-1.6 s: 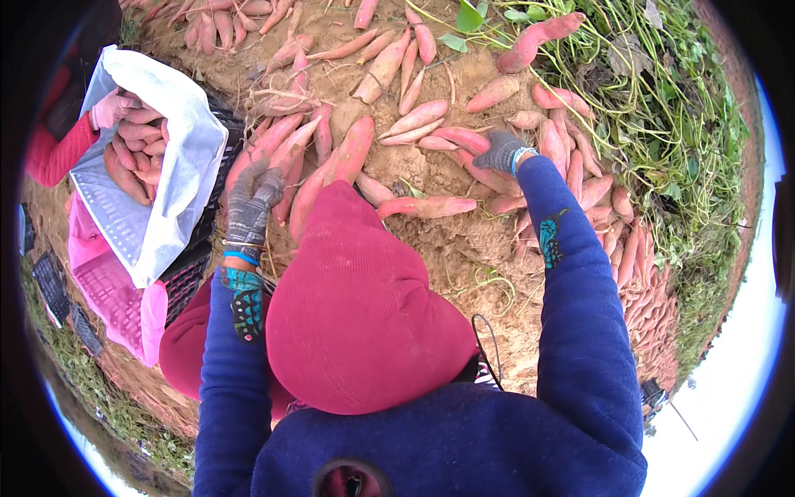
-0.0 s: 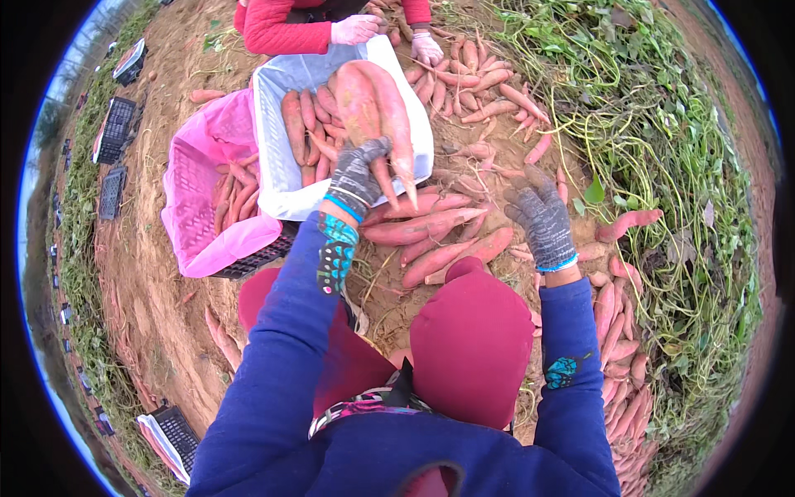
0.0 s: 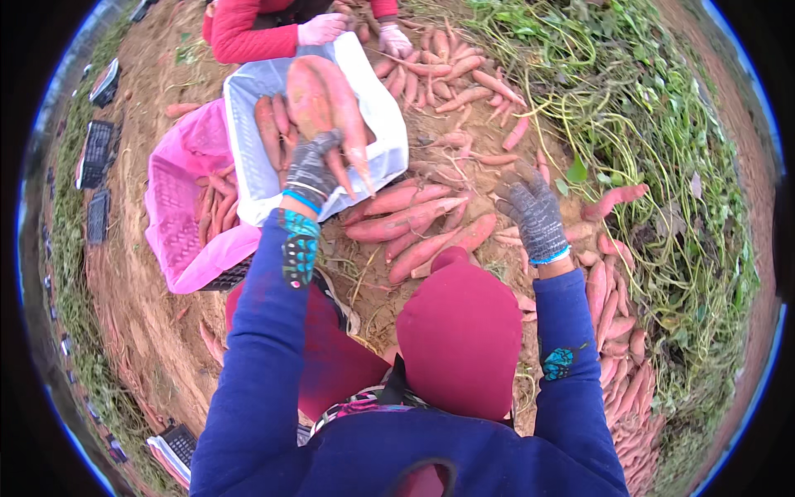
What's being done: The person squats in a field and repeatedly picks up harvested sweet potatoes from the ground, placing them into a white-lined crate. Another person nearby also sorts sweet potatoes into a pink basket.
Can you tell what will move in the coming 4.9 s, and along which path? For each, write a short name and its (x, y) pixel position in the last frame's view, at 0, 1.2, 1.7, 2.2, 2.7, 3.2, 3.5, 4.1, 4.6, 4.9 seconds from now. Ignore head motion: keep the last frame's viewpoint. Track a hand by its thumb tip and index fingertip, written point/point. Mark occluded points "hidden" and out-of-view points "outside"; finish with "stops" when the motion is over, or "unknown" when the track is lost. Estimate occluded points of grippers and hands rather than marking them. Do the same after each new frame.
pair of large sweet potatoes: (329, 109) (307, 133) (307, 133) (307, 133) (307, 133) hidden hidden hidden hidden hidden
plump pink sweet potato: hidden (588, 283) (521, 213) (259, 92) (272, 116) (270, 170) stops
left hand: (330, 140)/(333, 135) (319, 172)/(306, 156) (488, 193)/(486, 183) (277, 89)/(248, 81) (286, 122)/(258, 95) (275, 193)/(289, 186) (307, 203)/(311, 199) (292, 139)/(279, 130) (333, 158)/(317, 134) (353, 169)/(335, 143)
right hand: (508, 189)/(510, 169) (583, 283)/(594, 287) (525, 228)/(525, 201) (524, 230)/(528, 215) (546, 247)/(551, 236) (536, 248)/(542, 236) (539, 256)/(543, 244) (540, 260)/(544, 250) (542, 265)/(546, 254) (540, 270)/(545, 259)

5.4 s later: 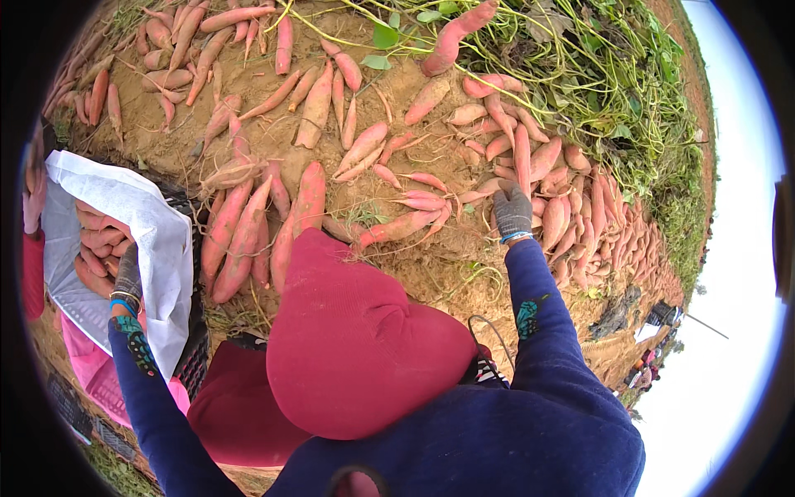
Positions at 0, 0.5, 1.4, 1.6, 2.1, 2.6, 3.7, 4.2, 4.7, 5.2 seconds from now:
long thick dirt-streaked sweet potato: (544, 162) (540, 157) (313, 171) (219, 215) (229, 223) (229, 223) hidden hidden hidden hidden
fat tapered sweet potato: (554, 221) (554, 221) (554, 221) (554, 221) (554, 221) (546, 210) (306, 272) (268, 273) (252, 250) (225, 269)
left hand: (123, 247)/(113, 237) (110, 349)/(97, 343) (251, 205)/(257, 182) (223, 203)/(203, 197) (218, 245)/(192, 226) (176, 246)/(169, 232) (272, 196)/(227, 169) (213, 220)/(224, 210) (242, 188)/(254, 183) (235, 193)/(248, 179)
right hand: (499, 192)/(503, 183) (516, 160)/(531, 174) (383, 221)/(345, 198) (352, 221)/(341, 196) (550, 235)/(558, 235) (531, 208)/(528, 216) (342, 281)/(328, 233) (299, 290)/(290, 244) (253, 335)/(208, 270) (192, 342)/(172, 324)

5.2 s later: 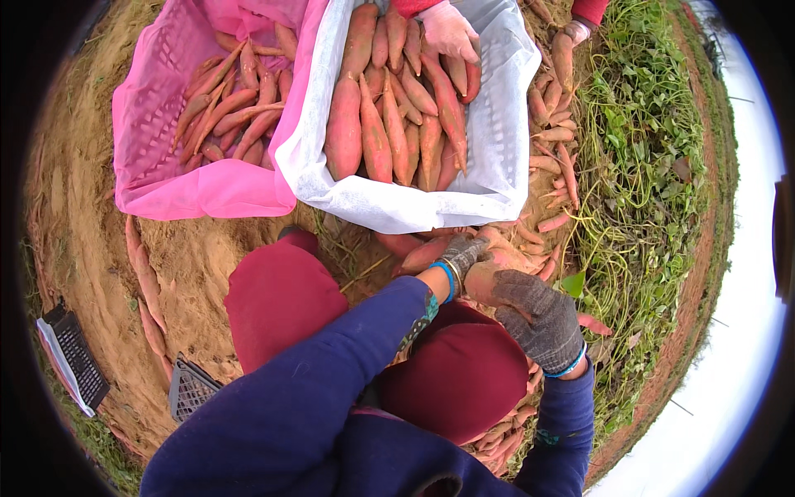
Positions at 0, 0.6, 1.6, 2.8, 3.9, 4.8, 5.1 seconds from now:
fat tapered sweet potato: (488, 283) (492, 290) (473, 279) (442, 248) stops
smooth pink sweet potato: hidden hidden hidden (548, 280) (428, 138) (428, 138) hidden
short pink sweet potato: hidden hidden hidden hidden (477, 266) (429, 89) hidden
left hand: (483, 239)/(490, 244) (496, 283)/(499, 264) (475, 269)/(472, 246) (484, 294)/(487, 290) (397, 298)/(398, 288) (441, 104)/(422, 79) (441, 153)/(446, 113)
right hand: (509, 312)/(509, 285) (479, 231)/(487, 213) (508, 292)/(500, 294) (593, 254)/(575, 232) (500, 277)/(504, 264) (520, 300)/(542, 280) (507, 328)/(527, 312)

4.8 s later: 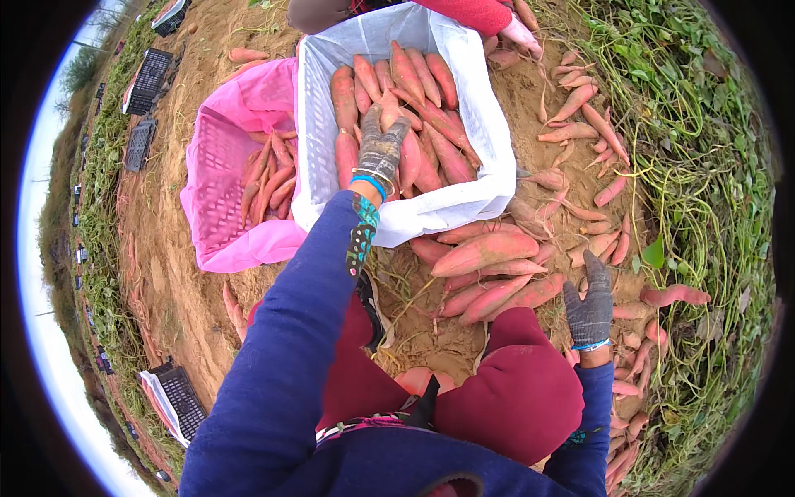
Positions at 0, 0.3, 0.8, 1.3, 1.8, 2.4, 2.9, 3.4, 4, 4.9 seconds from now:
long slender sweet potato: (625, 388) (625, 388) (625, 388) (624, 378) (612, 273) (421, 189) (330, 162) (366, 153) (368, 148) (342, 125)
bent knobby sweet potato: (657, 335) (657, 335) (657, 335) (657, 335) (657, 335) (625, 347) (611, 263) (387, 145) (392, 151) (395, 161)
left hand: (399, 121)/(386, 109) (443, 163)/(434, 125) (408, 134)/(410, 109) (502, 199)/(501, 167) (594, 246)/(585, 225) (393, 129)/(402, 119) (327, 126)/(330, 127) (380, 155)/(355, 134) (389, 186)/(364, 141) (339, 127)/(343, 115)
right hand: (570, 285)/(588, 254) (577, 324)/(596, 299) (583, 384)/(595, 384) (614, 366)/(615, 368) (641, 334)/(645, 334) (639, 352)/(646, 352) (615, 292)/(622, 256) (391, 174)/(384, 162) (401, 190)/(397, 182) (413, 197)/(417, 198)

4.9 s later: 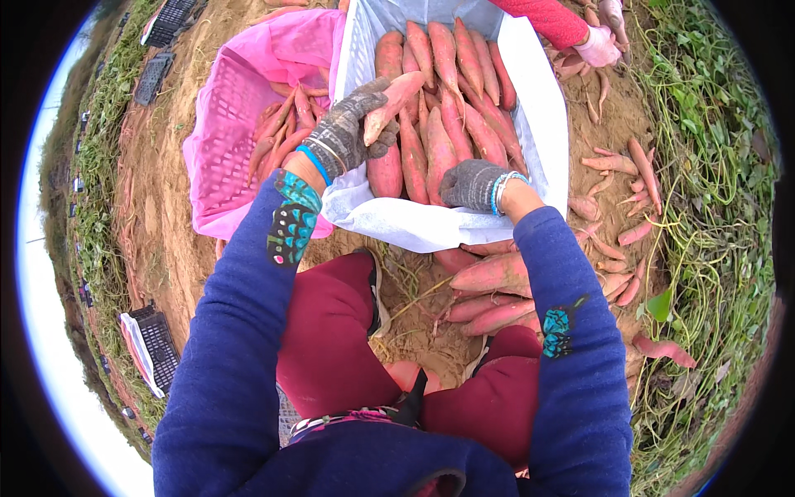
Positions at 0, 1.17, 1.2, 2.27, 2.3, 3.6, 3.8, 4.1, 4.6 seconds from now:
long slender sweet potato: (393, 104) (416, 104) (415, 102) hidden hidden hidden hidden hidden hidden
bent knobby sweet potato: (440, 155) (438, 156) (438, 153) (433, 92) stops
left hand: (385, 103)/(389, 87) (421, 141)/(393, 101) (419, 140)/(390, 101) (422, 158)/(412, 111) (426, 154)/(415, 104) (446, 160)/(433, 107) (445, 158)/(432, 102) (424, 155)/(423, 95) (442, 140)/(425, 105)
right hand: (449, 198)/(452, 199) (439, 164)/(444, 138) (437, 159)/(443, 129) (566, 210)/(573, 183) (573, 216)/(580, 190) (565, 228)/(572, 206) (564, 225)/(570, 203) (557, 238)/(566, 213) (552, 240)/(565, 213)

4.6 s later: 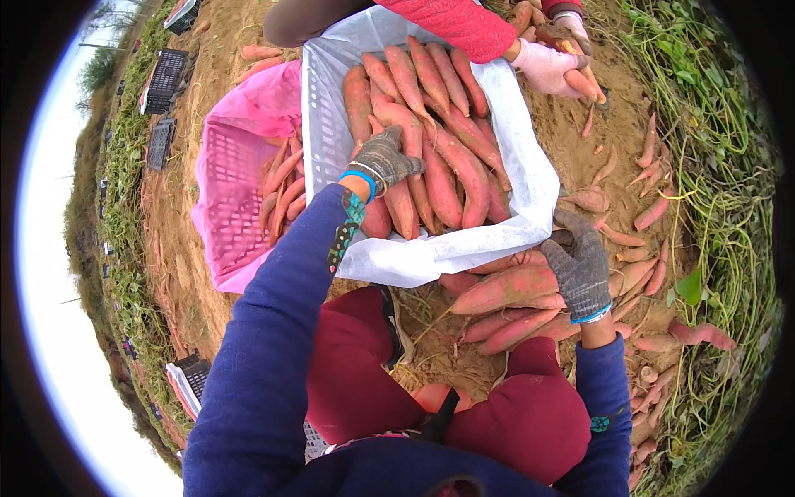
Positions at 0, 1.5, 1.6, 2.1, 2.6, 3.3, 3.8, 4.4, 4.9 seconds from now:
pink sweet potato with long tapered end: hidden (654, 376) (653, 375) (629, 344) (643, 322) (554, 280) (483, 287) (590, 297) (512, 195)
long curved sweet potato: hidden hidden hidden hidden hidden hidden (625, 416) (614, 310) (550, 215)
left hand: (419, 167)/(397, 135) (337, 190)/(343, 167) (329, 202)/(333, 177) (623, 316)/(613, 306) (635, 320)/(626, 298) (560, 269)/(548, 248) (472, 263)/(486, 251) (604, 274)/(604, 265) (505, 191)/(510, 156)
right hand: (547, 249)/(557, 216) (628, 400)/(634, 402) (627, 386)/(634, 386) (591, 397)/(586, 388) (574, 385)/(579, 372) (647, 386)/(652, 380) (630, 421)/(623, 405) (631, 299)/(622, 291) (680, 273)/(685, 266)

